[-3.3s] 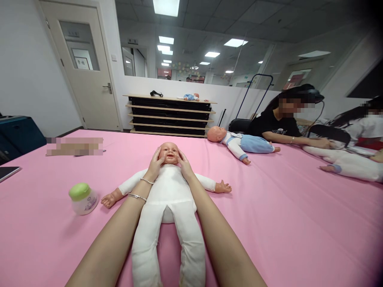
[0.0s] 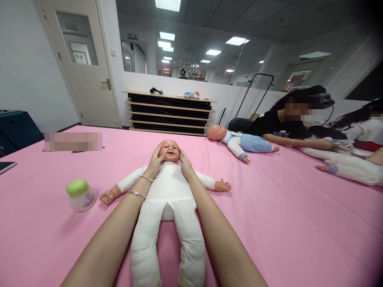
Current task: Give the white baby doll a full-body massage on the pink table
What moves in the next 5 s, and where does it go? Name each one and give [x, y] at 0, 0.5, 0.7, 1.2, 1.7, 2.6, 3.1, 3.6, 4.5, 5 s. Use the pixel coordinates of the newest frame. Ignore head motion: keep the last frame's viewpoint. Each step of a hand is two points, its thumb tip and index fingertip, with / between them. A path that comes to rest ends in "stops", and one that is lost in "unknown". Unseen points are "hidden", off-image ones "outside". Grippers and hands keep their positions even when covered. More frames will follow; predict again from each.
baby doll in white bodysuit: [169, 194] [168, 193] [168, 194] [168, 194] [168, 194] [168, 188] stops
right hand: [178, 151]/[177, 146] [178, 151]/[177, 146] [173, 154]/[177, 145] [173, 154]/[176, 145] [175, 153]/[177, 145] [201, 186]/[196, 184] [199, 154]/[206, 152] [188, 148]/[190, 143] [184, 173]/[182, 166] [188, 152]/[191, 148]

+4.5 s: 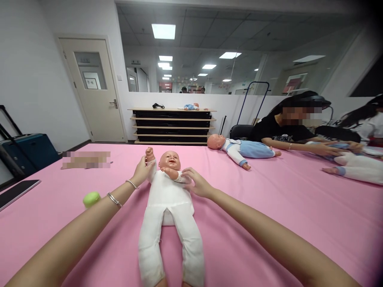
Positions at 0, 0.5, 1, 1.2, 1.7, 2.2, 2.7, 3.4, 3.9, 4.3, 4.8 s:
right hand: [183, 181]/[181, 175] [187, 162]/[190, 158] [196, 187]/[197, 172] [201, 210]/[194, 206] unknown

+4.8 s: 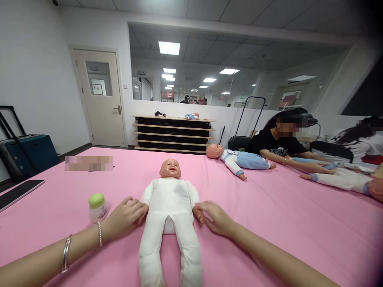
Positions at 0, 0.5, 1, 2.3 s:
left hand: [140, 211]/[145, 210] [152, 167]/[150, 174] [140, 206]/[145, 205] [138, 218]/[144, 217]
right hand: [203, 214]/[195, 207] [191, 167]/[192, 172] [202, 212]/[194, 206] [206, 221]/[197, 214]

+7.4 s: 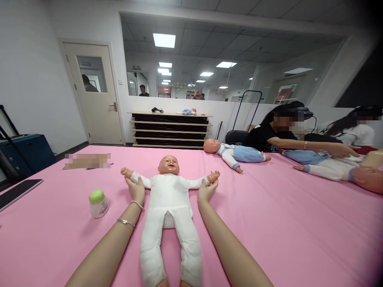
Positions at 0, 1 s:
right hand: [205, 179]/[214, 174] [181, 185]/[172, 180]

